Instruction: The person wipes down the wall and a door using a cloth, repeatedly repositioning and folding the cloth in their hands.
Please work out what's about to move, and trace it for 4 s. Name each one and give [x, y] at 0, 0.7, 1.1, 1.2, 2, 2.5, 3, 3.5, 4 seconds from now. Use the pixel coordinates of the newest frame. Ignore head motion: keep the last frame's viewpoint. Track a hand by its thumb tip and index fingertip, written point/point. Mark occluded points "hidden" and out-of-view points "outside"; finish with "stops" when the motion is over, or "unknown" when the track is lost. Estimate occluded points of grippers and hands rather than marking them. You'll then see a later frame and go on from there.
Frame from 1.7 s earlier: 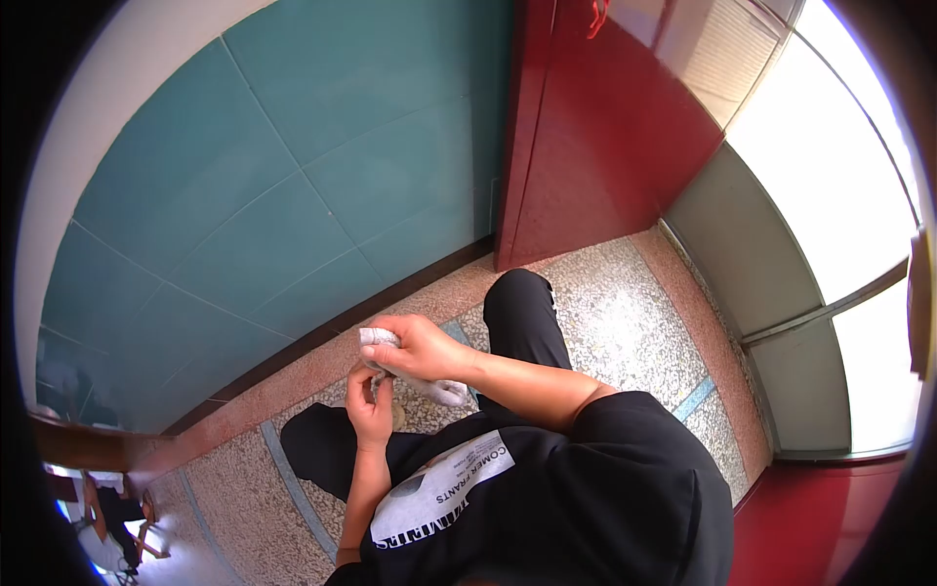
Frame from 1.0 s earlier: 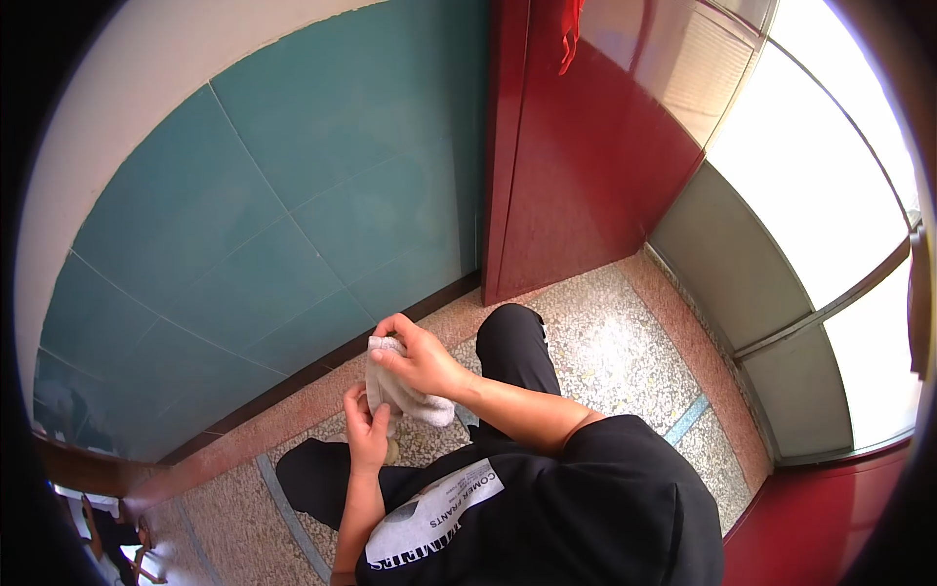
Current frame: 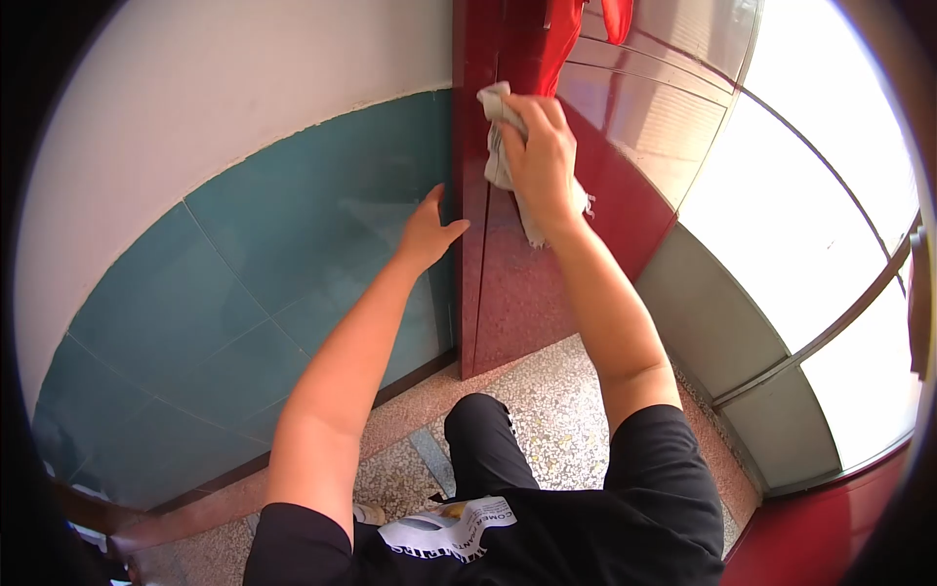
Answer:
light gray cleaning cloth: [509, 158] [485, 197] [501, 186] [494, 196] [503, 304] [483, 309] [503, 160] [616, 177] [644, 184]
left hand: [462, 216]/[441, 182] [477, 225]/[458, 188] [477, 228]/[458, 192] [479, 230]/[459, 194] [488, 245]/[468, 215] stops
right hand: [506, 120]/[510, 98] [495, 130]/[491, 113] [497, 128]/[492, 112] [500, 148]/[492, 131] [473, 219]/[471, 213] [496, 251]/[482, 237] [496, 93]/[497, 58] [672, 89]/[674, 85] [695, 105]/[696, 105]

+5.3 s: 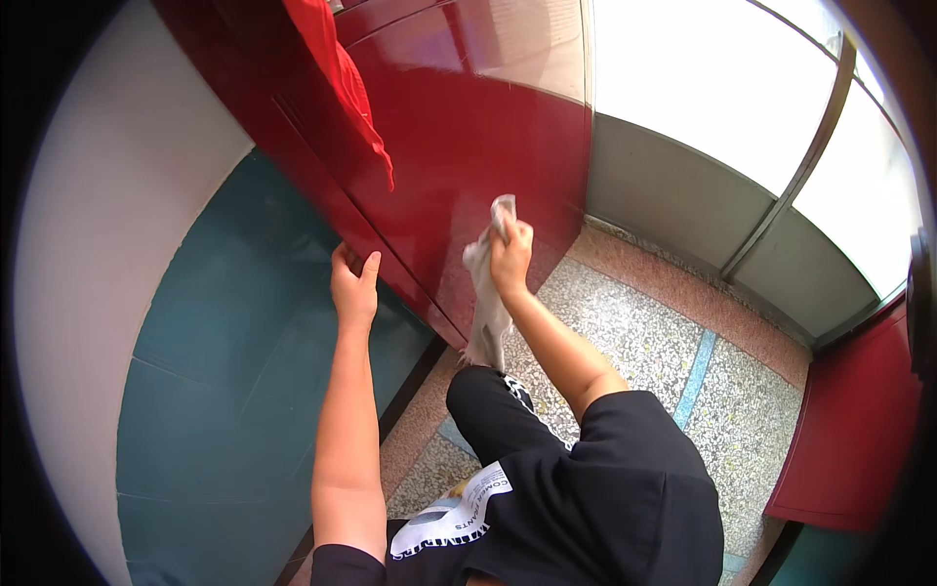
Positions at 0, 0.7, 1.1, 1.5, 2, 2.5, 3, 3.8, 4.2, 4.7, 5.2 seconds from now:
light gray cleaning cloth: [488, 286] [536, 205] [512, 160] [399, 289] [362, 389] [322, 430] [318, 404] [263, 418] [225, 333] [180, 506] [250, 516]
left hand: [375, 249]/[355, 235] [383, 259]/[348, 246] [382, 251]/[347, 240] [379, 292]/[352, 250] [368, 413]/[365, 395] [310, 445]/[301, 434] [313, 462]/[301, 450] [353, 500]/[351, 494] [329, 500]/[328, 493] stops
right hand: [488, 230]/[493, 209] [551, 175]/[548, 186] [511, 107]/[521, 97] [400, 271]/[377, 264] [333, 353]/[322, 352] [303, 403]/[297, 408] [280, 350]/[280, 336] [245, 339]/[245, 326] [182, 291]/[185, 274] [131, 478]/[125, 479] [221, 511]/[216, 508]

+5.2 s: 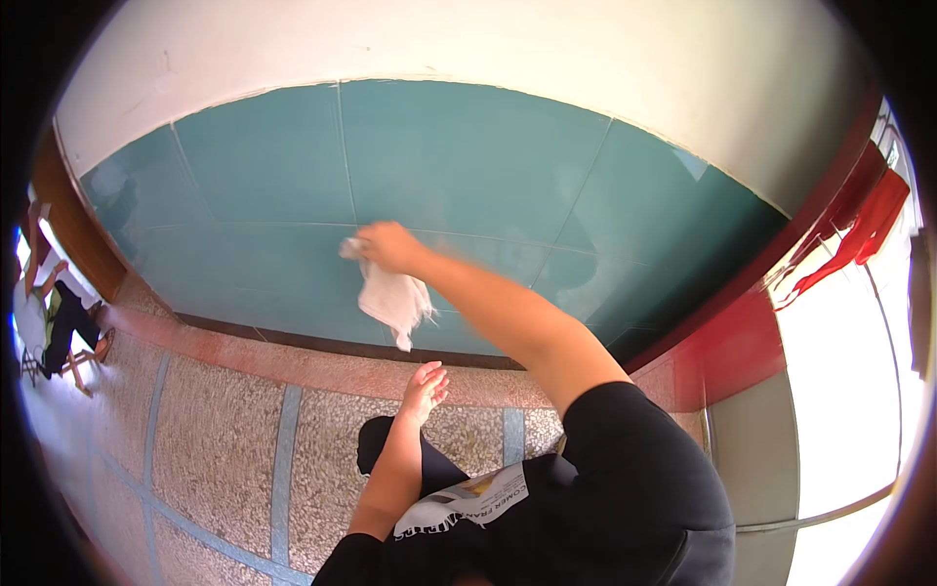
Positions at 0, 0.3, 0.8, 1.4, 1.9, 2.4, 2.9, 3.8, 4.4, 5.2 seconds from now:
light gray cleaning cloth: [389, 293] [455, 331] [417, 308] [374, 138] [340, 344] [377, 267] [438, 336] [381, 296] [420, 364] [402, 328]
left hand: [438, 370]/[437, 361] [412, 363]/[409, 358] [404, 273]/[380, 250] [376, 142]/[372, 114] [339, 301]/[341, 291] [366, 235]/[359, 218] [437, 302]/[435, 288] [384, 267]/[375, 252] [406, 340]/[404, 339] [389, 313]/[386, 307]
right hand: [370, 252]/[366, 242] [442, 287]/[441, 276] [500, 210]/[491, 184] [558, 157]/[534, 141] [556, 158]/[532, 141] [554, 155]/[532, 141] [555, 155]/[528, 141] [551, 152]/[523, 140] stops

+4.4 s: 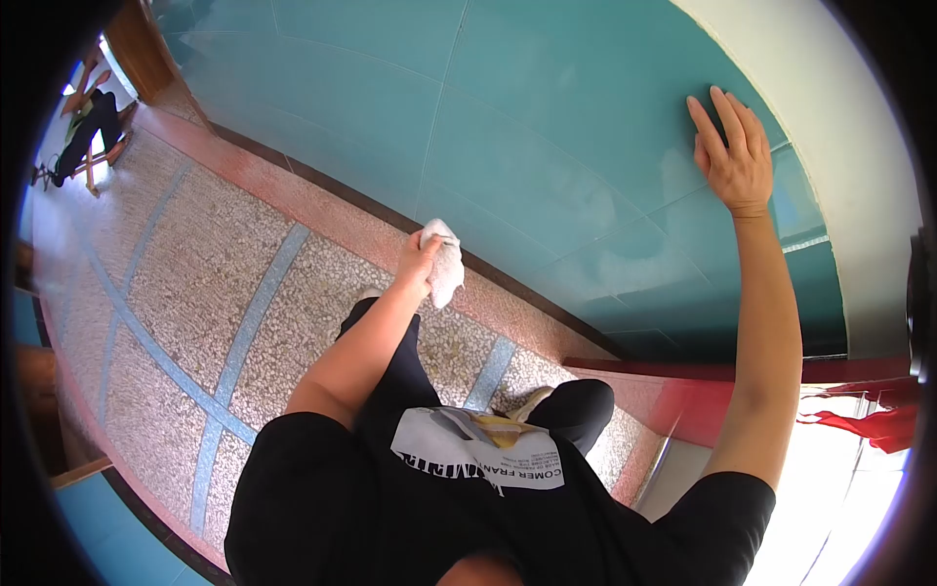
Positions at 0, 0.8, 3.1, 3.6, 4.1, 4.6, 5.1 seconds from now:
light gray cleaning cloth: [444, 264] [440, 216] hidden hidden hidden [477, 378] [479, 374]
left hand: [440, 231]/[438, 228] [434, 194]/[433, 186] unknown

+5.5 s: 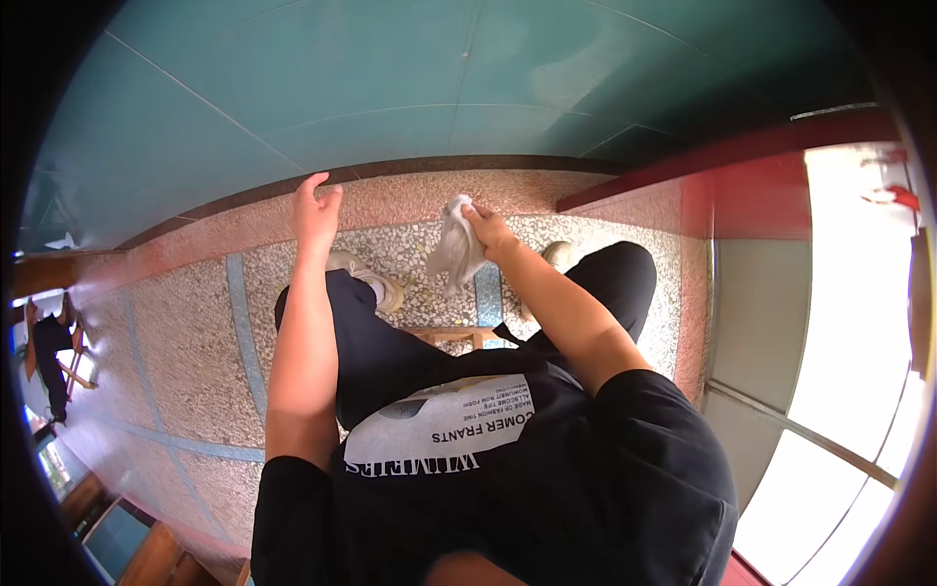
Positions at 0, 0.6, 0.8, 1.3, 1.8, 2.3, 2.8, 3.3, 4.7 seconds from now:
light gray cleaning cloth: [457, 245] [433, 177] [427, 169] [259, 161] [380, 248] [422, 201] [315, 163] [358, 235] [553, 112]
left hand: [337, 186]/[326, 176] [350, 182]/[342, 168] [345, 186]/[337, 172] [277, 193]/[256, 183] [261, 198]/[237, 190] [275, 193]/[254, 186] [242, 211]/[238, 202] [235, 207]/[235, 196] [285, 225]/[268, 210]
right hand: [463, 203]/[463, 201] [434, 155]/[446, 164] [432, 148]/[446, 152] [265, 171]/[279, 139] [379, 246]/[369, 216] [449, 166]/[444, 172] [318, 142]/[313, 139] [345, 209]/[347, 208] [530, 84]/[545, 67]

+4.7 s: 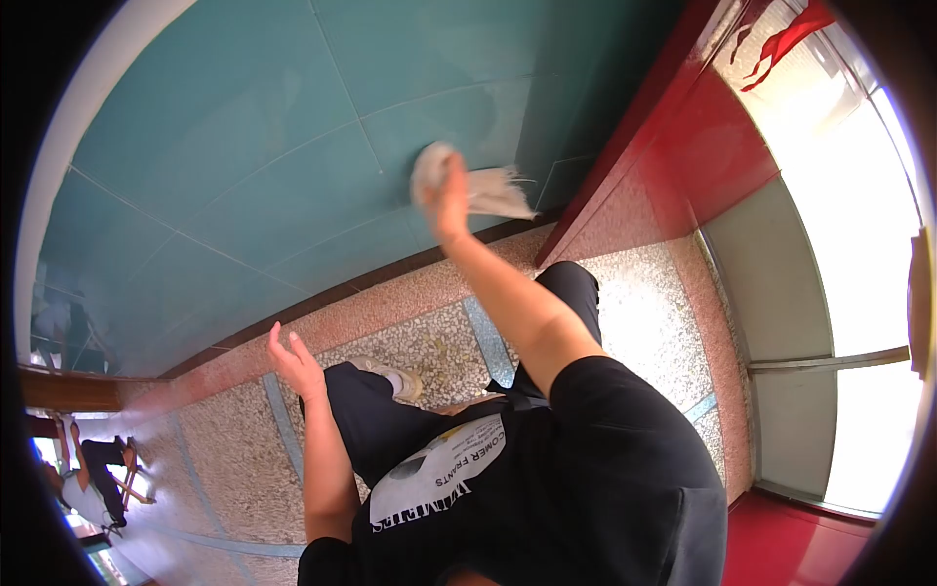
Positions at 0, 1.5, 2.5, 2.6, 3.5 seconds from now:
light gray cleaning cloth: [466, 186] [343, 305] [422, 355] [427, 334] [444, 336]
left hand: [291, 331]/[277, 322] [295, 327]/[280, 319] [408, 334]/[396, 314] [413, 327]/[399, 311] [389, 321]/[377, 308]
right hand: [437, 173]/[448, 153] [355, 282]/[331, 252] [457, 299]/[463, 270] [455, 323]/[452, 287] [451, 313]/[430, 309]

